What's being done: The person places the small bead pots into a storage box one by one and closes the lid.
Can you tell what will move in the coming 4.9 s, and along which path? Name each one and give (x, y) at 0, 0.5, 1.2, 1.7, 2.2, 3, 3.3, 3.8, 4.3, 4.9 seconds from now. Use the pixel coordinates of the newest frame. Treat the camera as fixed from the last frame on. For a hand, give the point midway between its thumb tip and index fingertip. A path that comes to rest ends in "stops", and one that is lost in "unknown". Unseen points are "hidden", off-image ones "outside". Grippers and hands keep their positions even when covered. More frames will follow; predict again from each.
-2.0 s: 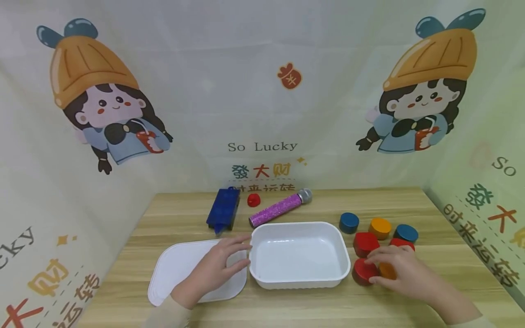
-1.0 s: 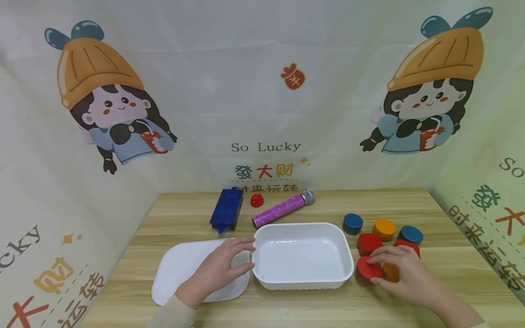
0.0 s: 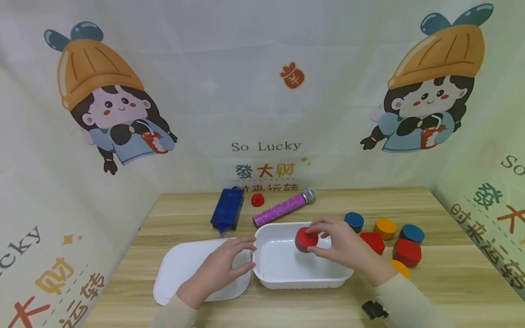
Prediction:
round red bead pot: (306, 240) (279, 245) (269, 246) stops
round orange bead pot: (399, 270) (399, 270) (399, 270) (399, 270) (397, 271) (394, 273) (394, 273) (381, 261) (358, 245) (303, 258)
right hand: (298, 237) (272, 241) (263, 242) (296, 247) (336, 254) (373, 267) (374, 268) (363, 257) (341, 244) (293, 256)

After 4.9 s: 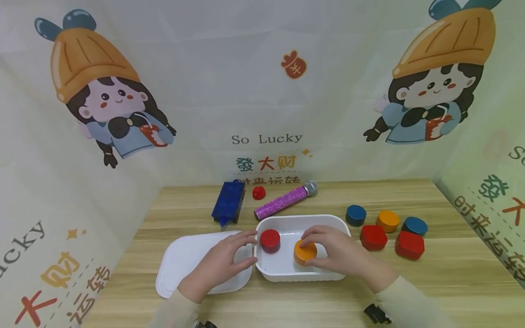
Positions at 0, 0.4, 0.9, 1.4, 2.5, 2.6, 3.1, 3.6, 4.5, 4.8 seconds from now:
round orange bead pot: (305, 252) (283, 259) (273, 261) stops
square red bead pot: (373, 237) (373, 237) (373, 237) (373, 237) (373, 237) (373, 236) (373, 237) (376, 236) (342, 224) (318, 232)
right hand: (294, 250) (273, 255) (264, 257) (273, 254) (355, 230) (358, 230) (359, 233) (363, 233) (332, 224) (308, 229)

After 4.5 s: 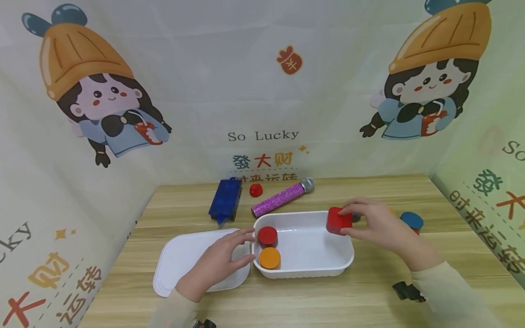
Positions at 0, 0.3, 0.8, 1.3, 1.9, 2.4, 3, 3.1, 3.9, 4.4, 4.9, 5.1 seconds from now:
square red bead pot: (339, 220) (316, 229) (295, 233) (291, 235) stops
square red bead pot: (406, 240) (406, 240) (406, 240) (406, 240) (406, 240) (406, 240) (406, 240) (406, 239) (405, 239) (389, 237) (358, 233) (338, 237)
right hand: (329, 220) (306, 226) (287, 230) (283, 232) (292, 231) (333, 226) (373, 232) (379, 234) (390, 239) (375, 236) (347, 232) (329, 237)

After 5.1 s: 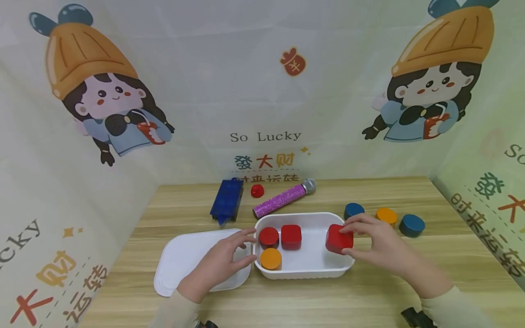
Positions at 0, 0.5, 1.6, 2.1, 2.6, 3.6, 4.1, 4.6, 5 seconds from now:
square red bead pot: (340, 239) (308, 253) (295, 258) stops
round blue bead pot: (354, 211) (354, 211) (354, 211) (354, 211) (355, 213) (354, 212) (359, 213) (357, 217) (336, 225)
right hand: (330, 238) (299, 248) (288, 253) (313, 230) (335, 207) (337, 209) (342, 210) (341, 216) (323, 224)

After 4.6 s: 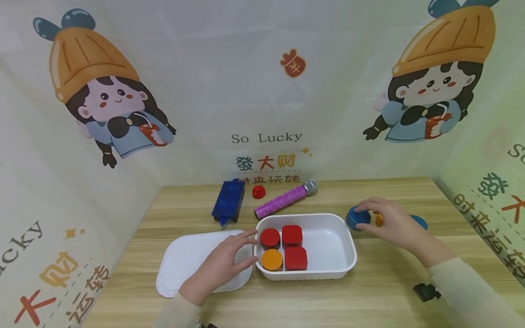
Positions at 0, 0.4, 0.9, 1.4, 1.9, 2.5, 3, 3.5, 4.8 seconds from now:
round blue bead pot: (358, 218) (337, 226) (319, 236) (314, 237) stops
round orange bead pot: (381, 220) (381, 220) (381, 220) (381, 220) (381, 220) (381, 220) (387, 219) (386, 220) (334, 247)
right hand: (342, 216) (324, 225) (306, 235) (301, 234) (317, 225) (356, 214) (368, 215) (367, 215) (321, 244)

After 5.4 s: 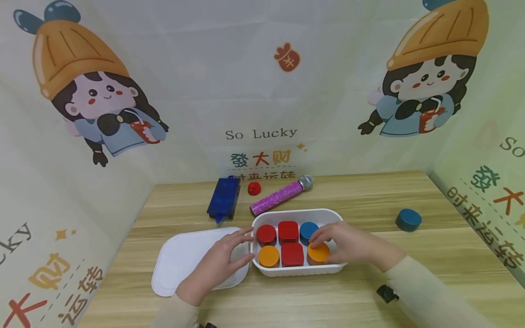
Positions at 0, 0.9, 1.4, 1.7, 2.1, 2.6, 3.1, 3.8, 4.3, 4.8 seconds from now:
round blue bead pot: (409, 220) (409, 220) (409, 220) (409, 220) (408, 220) (402, 221) (374, 219) (337, 224) (332, 234) (330, 239)
right hand: (307, 248) (326, 230) (362, 220) (378, 212) (388, 215) (384, 218) (358, 217) (326, 225) (320, 233) (318, 237)

